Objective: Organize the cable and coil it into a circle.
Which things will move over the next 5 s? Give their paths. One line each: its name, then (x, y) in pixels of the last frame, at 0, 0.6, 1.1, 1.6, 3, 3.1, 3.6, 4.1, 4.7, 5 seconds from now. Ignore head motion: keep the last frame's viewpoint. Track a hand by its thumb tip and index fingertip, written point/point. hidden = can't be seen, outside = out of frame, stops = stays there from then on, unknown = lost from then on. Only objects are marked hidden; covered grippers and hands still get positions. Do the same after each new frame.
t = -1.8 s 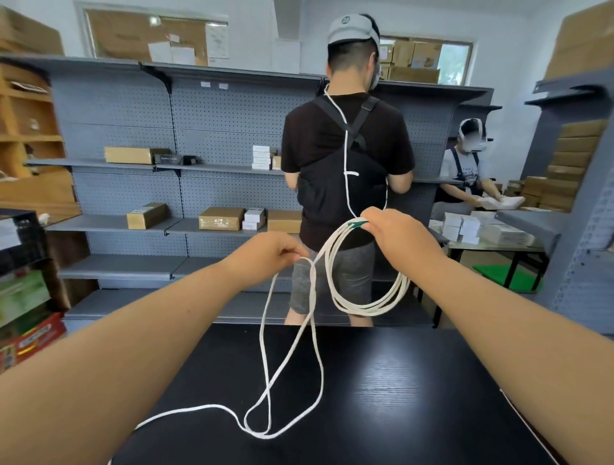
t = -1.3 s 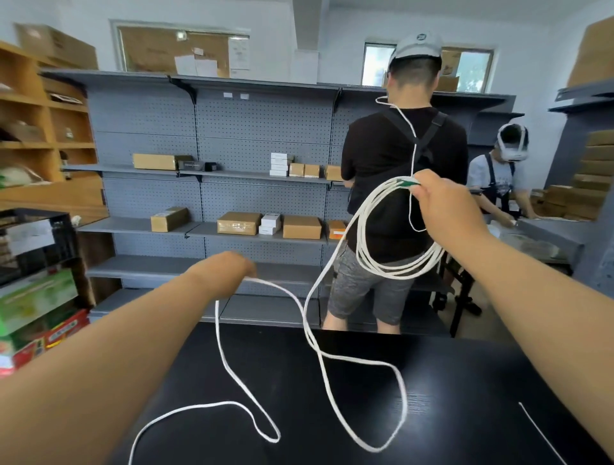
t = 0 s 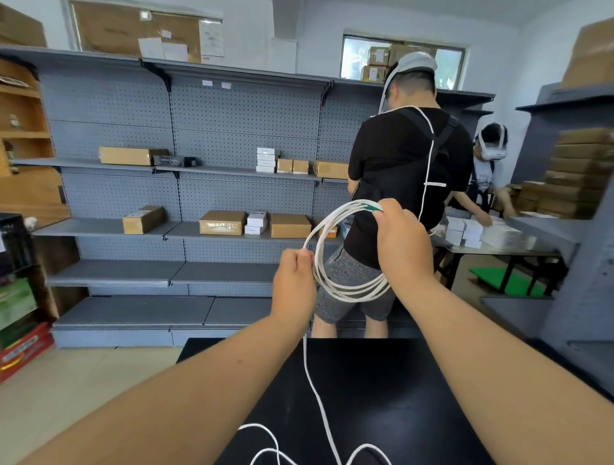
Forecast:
white cable with green tie: (336, 290) (352, 297) (346, 290) (338, 288) (341, 310) (343, 308) (345, 313) (335, 313) (338, 319) (347, 311)
left hand: (303, 248)/(315, 262) (321, 245)/(334, 257) (327, 220)/(328, 238) (320, 216)/(318, 229) (336, 236)/(340, 238) (335, 240)/(338, 238) (326, 230)/(329, 258) (329, 229)/(323, 246) (335, 235)/(339, 252) (337, 247)/(340, 254)
right hand: (380, 209)/(381, 215) (392, 211)/(389, 218) (395, 237)/(391, 249) (378, 241)/(381, 222) (361, 234)/(358, 236) (366, 233)/(362, 234) (368, 241)/(367, 248) (356, 252)/(359, 256) (353, 235)/(351, 244) (379, 223)/(370, 236)

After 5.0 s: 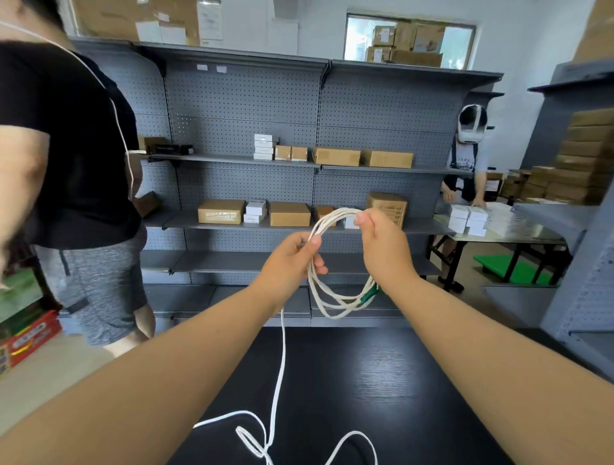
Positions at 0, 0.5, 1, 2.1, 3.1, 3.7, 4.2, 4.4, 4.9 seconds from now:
white cable with green tie: (328, 302) (317, 304) (309, 316) (313, 311) (341, 306) (335, 303) (314, 297) (300, 299) (283, 317)
left hand: (318, 236)/(323, 243) (314, 218)/(312, 231) (323, 227)/(314, 239) (312, 225)/(308, 242) (315, 248)/(328, 274) (312, 236)/(317, 252) (279, 215)/(297, 231) (272, 208)/(280, 235) (279, 212)/(285, 235)
right hand: (362, 211)/(354, 224) (365, 219)/(354, 227) (344, 225)/(340, 227) (347, 225)/(345, 210) (384, 214)/(377, 219) (391, 222)/(381, 228) (368, 235)/(356, 241) (347, 234)/(340, 244) (299, 222)/(297, 211)

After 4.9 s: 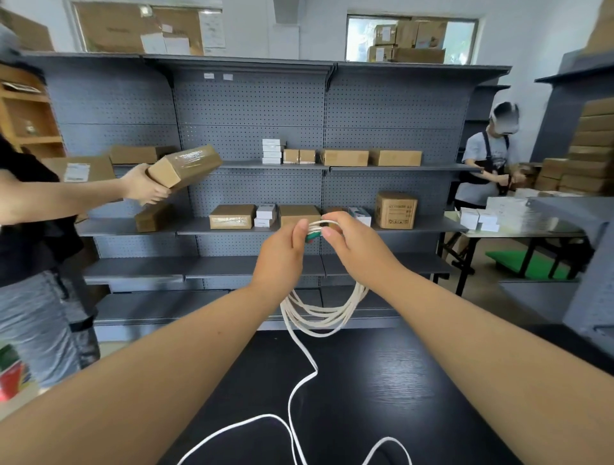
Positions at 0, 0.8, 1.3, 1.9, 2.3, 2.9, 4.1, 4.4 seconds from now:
white cable with green tie: (312, 321) (348, 311) (364, 325) (362, 330) (347, 313) (345, 300) (363, 295) (365, 286)
left hand: (303, 217)/(309, 239) (336, 242)/(346, 255) (360, 241)/(355, 260) (349, 270)/(350, 281) (335, 260)/(336, 263) (321, 239)/(340, 263) (333, 239)/(339, 262) (347, 239)/(351, 254)
right hand: (323, 226)/(320, 215) (380, 218)/(379, 224) (398, 248)/(394, 240) (379, 249)/(374, 254) (371, 237)/(365, 239) (379, 219)/(372, 219) (401, 217)/(393, 216) (410, 206)/(400, 208)

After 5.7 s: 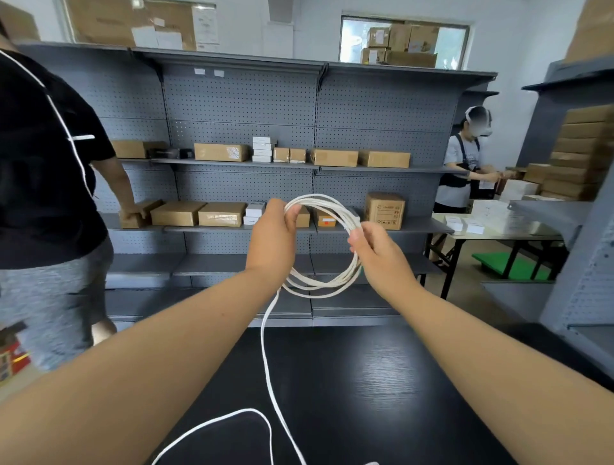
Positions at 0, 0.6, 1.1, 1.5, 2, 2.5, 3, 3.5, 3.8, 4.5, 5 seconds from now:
white cable with green tie: (307, 286) (310, 305) (331, 291) (339, 309) (352, 329) (355, 326) (340, 313) (328, 317) (330, 308) (333, 299) (349, 313)
left hand: (293, 199)/(286, 219) (315, 225)/(311, 235) (319, 226)/(320, 238) (343, 229)/(334, 242) (361, 248)/(350, 263) (348, 267)/(333, 284) (328, 243)/(321, 262) (307, 245)/(328, 265) (317, 244)/(330, 255) (328, 211)/(326, 240) (358, 220)/(344, 236)
right hand: (353, 227)/(348, 227) (331, 218)/(324, 229) (383, 210)/(367, 224) (394, 224)/(390, 215) (376, 238)/(372, 238) (390, 227)/(382, 230) (380, 220)/(372, 222) (364, 217)/(357, 221) (378, 214)/(368, 218) (392, 236)/(379, 243) (374, 235)/(369, 232)

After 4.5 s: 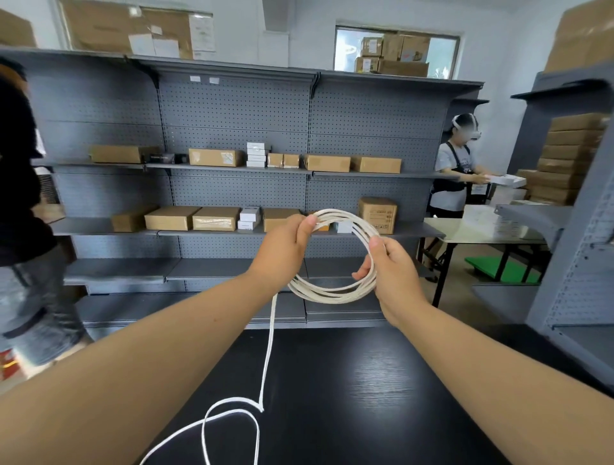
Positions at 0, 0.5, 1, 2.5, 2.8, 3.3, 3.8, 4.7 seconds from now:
white cable with green tie: (317, 295) (331, 309) (332, 317) (302, 291) (285, 299) (292, 309) (318, 296) (303, 308)
left hand: (311, 212)/(310, 239) (339, 220)/(328, 236) (329, 236)/(331, 257) (285, 214)/(296, 233) (295, 218)/(288, 234) (308, 232)/(300, 242) (310, 231)/(310, 246) (306, 230)/(300, 241)
right hand: (372, 236)/(361, 243) (355, 235)/(351, 233) (346, 238)/(342, 239) (356, 228)/(344, 233) (321, 227)/(335, 206) (316, 235)/(316, 227) (364, 217)/(357, 222) (323, 243)/(323, 210)

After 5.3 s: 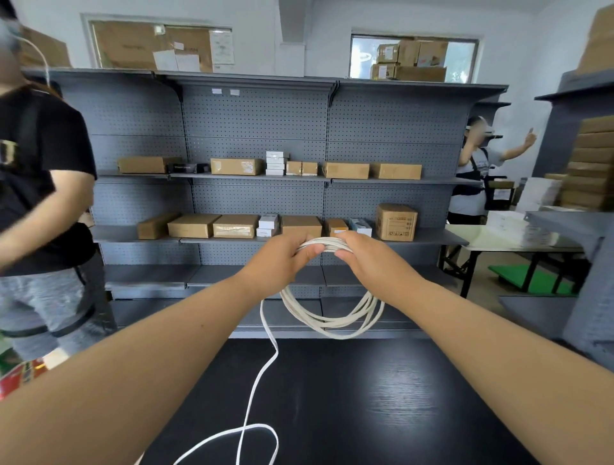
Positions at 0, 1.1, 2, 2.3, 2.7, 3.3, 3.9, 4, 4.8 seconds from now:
white cable with green tie: (319, 323) (344, 316) (329, 332) (327, 325) (331, 314) (340, 319) (338, 328) stops
left hand: (322, 243)/(316, 256) (332, 239)/(330, 252) (342, 245)/(334, 249) (330, 247)/(323, 261) (318, 262)/(323, 270) (323, 241)/(325, 265) (343, 239)/(336, 250) (341, 239)/(334, 251) (325, 251)/(331, 268)
right hand: (334, 247)/(334, 245) (385, 237)/(378, 234) (354, 258)/(349, 250) (358, 246)/(351, 240) (375, 239)/(366, 234) (386, 248)/(377, 245) (360, 254)/(355, 231) (356, 257)/(350, 234) (375, 244)/(371, 239)

